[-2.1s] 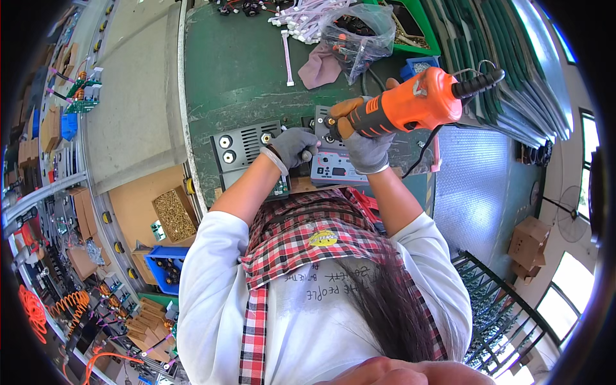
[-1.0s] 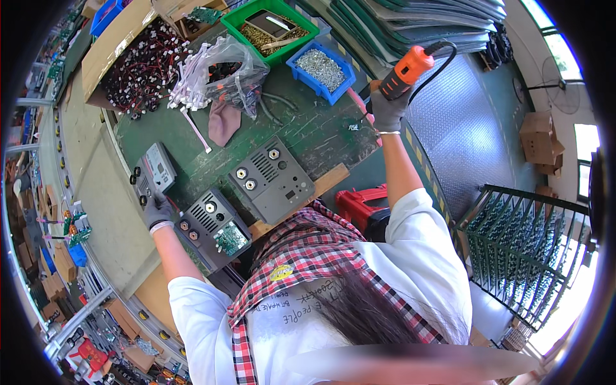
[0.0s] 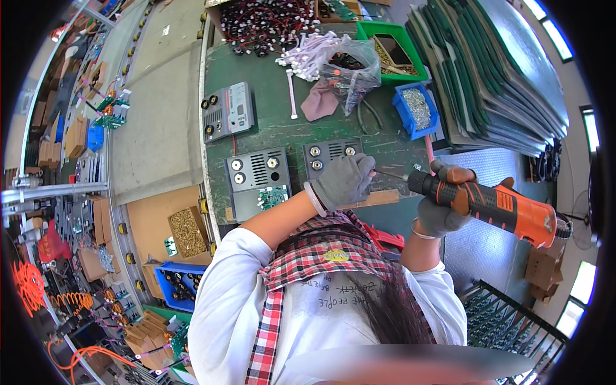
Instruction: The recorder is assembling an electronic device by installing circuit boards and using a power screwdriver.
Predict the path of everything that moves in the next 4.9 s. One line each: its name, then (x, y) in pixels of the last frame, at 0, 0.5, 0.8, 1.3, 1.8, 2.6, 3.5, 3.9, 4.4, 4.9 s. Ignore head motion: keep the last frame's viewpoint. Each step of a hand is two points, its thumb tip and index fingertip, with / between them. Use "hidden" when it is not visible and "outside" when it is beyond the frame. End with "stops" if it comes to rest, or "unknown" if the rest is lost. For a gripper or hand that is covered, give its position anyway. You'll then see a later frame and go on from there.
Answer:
orange power screwdriver: (486, 204) (483, 200) (463, 189) (470, 229) (460, 184) (494, 206) (486, 216) (423, 241) (413, 257) (417, 267)
gray front panel with circuit board: (259, 183) (259, 183) (259, 183) (259, 183) (259, 183) (252, 178) (217, 193) (324, 217) (327, 225) (334, 228)
socket with red wire and white plug: hidden hidden hidden hidden (252, 79) (291, 168) (173, 189) (280, 208) (288, 214) (296, 218)
left hand: (373, 174)/(365, 167) (354, 190)/(352, 181) (319, 131)/(319, 121) (242, 54)/(243, 49) (252, 86)/(250, 87) (281, 173)/(270, 172) (191, 190)/(192, 176) (292, 208)/(303, 201) (303, 215)/(310, 212) (311, 222)/(318, 216)
right hand: (466, 198)/(461, 177) (465, 206)/(463, 175) (438, 184)/(470, 153) (444, 217)/(469, 205) (440, 188)/(442, 161) (485, 218)/(501, 179) (469, 228)/(470, 187) (372, 249)/(393, 187) (353, 254)/(352, 237) (348, 264)/(347, 235)

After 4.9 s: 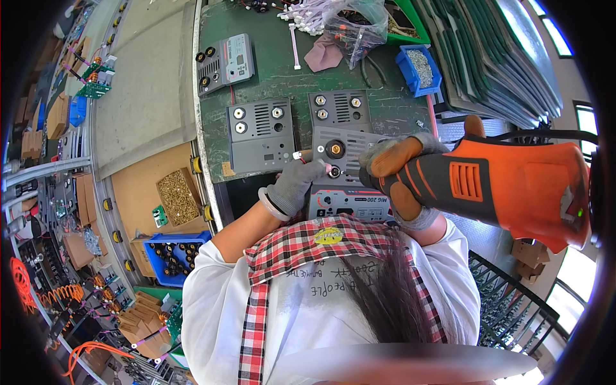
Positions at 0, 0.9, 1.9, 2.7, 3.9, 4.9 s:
orange power screwdriver: (476, 183) (477, 103) (495, 128) (511, 128) (194, 75) (385, 77)
gray front panel with circuit board: (348, 175) (246, 136) (257, 129) stops
socket with red wire and white plug: (310, 163) (212, 136) (213, 125) (213, 125) (220, 129) (214, 119)
left hand: (327, 166)/(333, 161) (220, 129)/(215, 128) (398, 117)/(393, 115) (383, 141)/(389, 140) (237, 129)/(238, 132) (239, 135)/(242, 130)
right hand: (408, 183)/(396, 158) (453, 100)/(475, 102) (463, 116)/(461, 113) (494, 137)/(481, 111) (203, 106)/(198, 102) (395, 105)/(413, 79)

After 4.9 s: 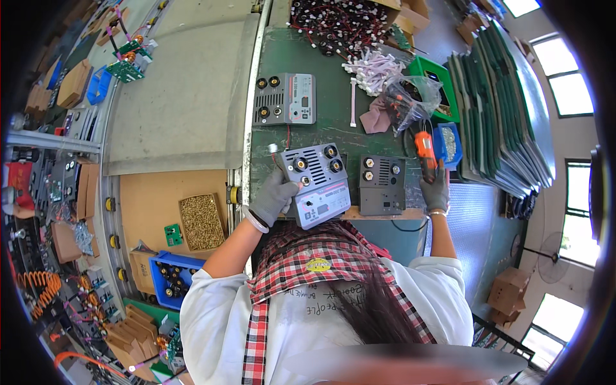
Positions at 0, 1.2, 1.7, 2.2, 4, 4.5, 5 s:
gray front panel with circuit board: (316, 183) (201, 137) (201, 131) (198, 130) (199, 128) (139, 112) (130, 97)
socket with red wire and white plug: (281, 162) (218, 159) (202, 151) hidden hidden (146, 126) (141, 120)
white ribbon cable: (353, 103) (343, 108) (208, 95) (184, 129) (186, 158) (117, 148) (107, 128)
left hand: (300, 183)/(298, 176) (211, 162)/(214, 147) (220, 163)/(213, 153) (222, 160)/(214, 153) (225, 157)/(219, 150) (149, 128)/(146, 124) (235, 125)/(235, 105)
right hand: (425, 176)/(444, 157) (370, 125)/(365, 116) (202, 121)/(199, 124) (190, 145)/(189, 143) (193, 143)/(193, 137) (223, 159)/(214, 144) (231, 173)/(222, 161)

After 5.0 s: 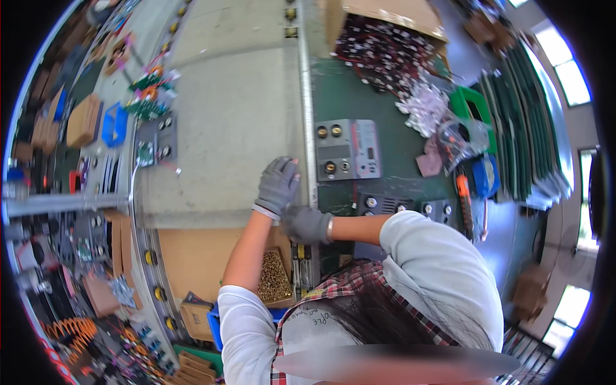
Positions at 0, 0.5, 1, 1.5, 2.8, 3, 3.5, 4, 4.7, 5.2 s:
gray front panel with circuit board: (347, 150) (347, 154) (335, 162) (353, 171) (338, 165) (348, 164) (334, 158) (173, 211) (197, 6) (197, 6)
white ribbon cable: hidden hidden (433, 143) (427, 184) (412, 182) (410, 190) (399, 189) (145, 215) (142, 152) (142, 152)
gray conveyor pallet board: (226, 135) (226, 135) (226, 135) (226, 135) (226, 135) (226, 135) (226, 135) (226, 135) (229, 115) outside
left hand: (293, 180)/(292, 159) (330, 175)/(330, 151) (320, 191)/(314, 170) (349, 215)/(333, 190) (345, 217)/(329, 197) (351, 227)/(331, 201) (329, 223)/(312, 192) (166, 227)/(162, 227) (170, 175)/(160, 185) (266, 193)/(257, 184)
right hand: (293, 230)/(282, 218) (419, 132)/(423, 138) (432, 142)/(425, 145) (373, 191)/(366, 181) (359, 183)/(359, 178) (369, 192)/(364, 186) (338, 193)/(337, 186) (292, 229)/(277, 210) (283, 186)/(266, 167) (269, 162)/(260, 139)

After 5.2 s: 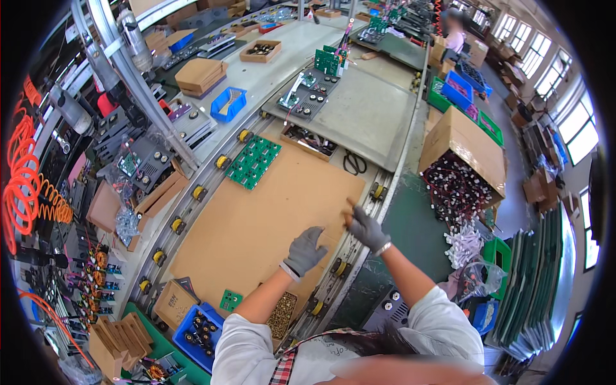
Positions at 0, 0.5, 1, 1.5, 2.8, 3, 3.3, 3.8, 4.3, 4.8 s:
green conveyor pallet board: hidden (555, 276) (555, 276) (555, 276) (563, 267) (562, 269) (558, 284) (546, 316) (496, 316) (372, 261)
left hand: (328, 243)/(324, 232) (364, 309)/(367, 298) (426, 353)/(432, 344) (441, 367)/(444, 362) (452, 362)/(455, 351) (450, 361)/(453, 351) (443, 366)/(444, 356) (521, 327)/(513, 336) (475, 349)/(469, 335) (254, 348)/(255, 330)
right hand: (349, 222)/(350, 201) (376, 338)/(373, 296) (429, 380)/(443, 342) (433, 374)/(433, 364) (548, 281)/(547, 280) (546, 290)/(551, 284) (548, 318)/(551, 311) (503, 357)/(518, 348) (553, 331)/(557, 323) (519, 245)/(515, 245)

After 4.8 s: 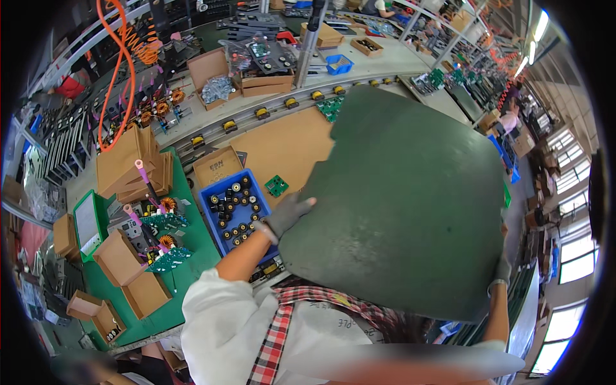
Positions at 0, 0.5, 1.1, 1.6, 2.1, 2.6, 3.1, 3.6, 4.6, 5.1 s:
green conveyor pallet board: (399, 207) (317, 173) (334, 155) (352, 143) (358, 153) (358, 153) (358, 153) (353, 150) (397, 135) (397, 137)
circuit board assemblies with copper coils and pink leads: (164, 234) (164, 234) (164, 234) (170, 230) (200, 213) (358, 101) (369, 93) (372, 89) (408, 85) hidden
small green circuit board: (276, 186) (276, 186) (276, 186) (276, 186) (276, 186) (276, 186) (276, 186) (276, 186) (315, 139) (330, 122)
left hand: (314, 202)/(313, 196) (247, 216)/(249, 218) (285, 196)/(271, 193) (158, 209)/(150, 210) (199, 170)/(191, 176) (366, 79)/(355, 78) (376, 78)/(367, 73) (294, 131)/(288, 126) (324, 129)/(323, 132) (327, 120)/(327, 121)
right hand: (501, 249)/(497, 256) (397, 143)/(401, 147) (362, 162)/(363, 152) (334, 198)/(336, 181) (330, 199)/(332, 183) (320, 207)/(322, 190) (322, 206)/(321, 192) (330, 205)/(331, 186) (402, 159)/(404, 148) (404, 158)/(405, 147)

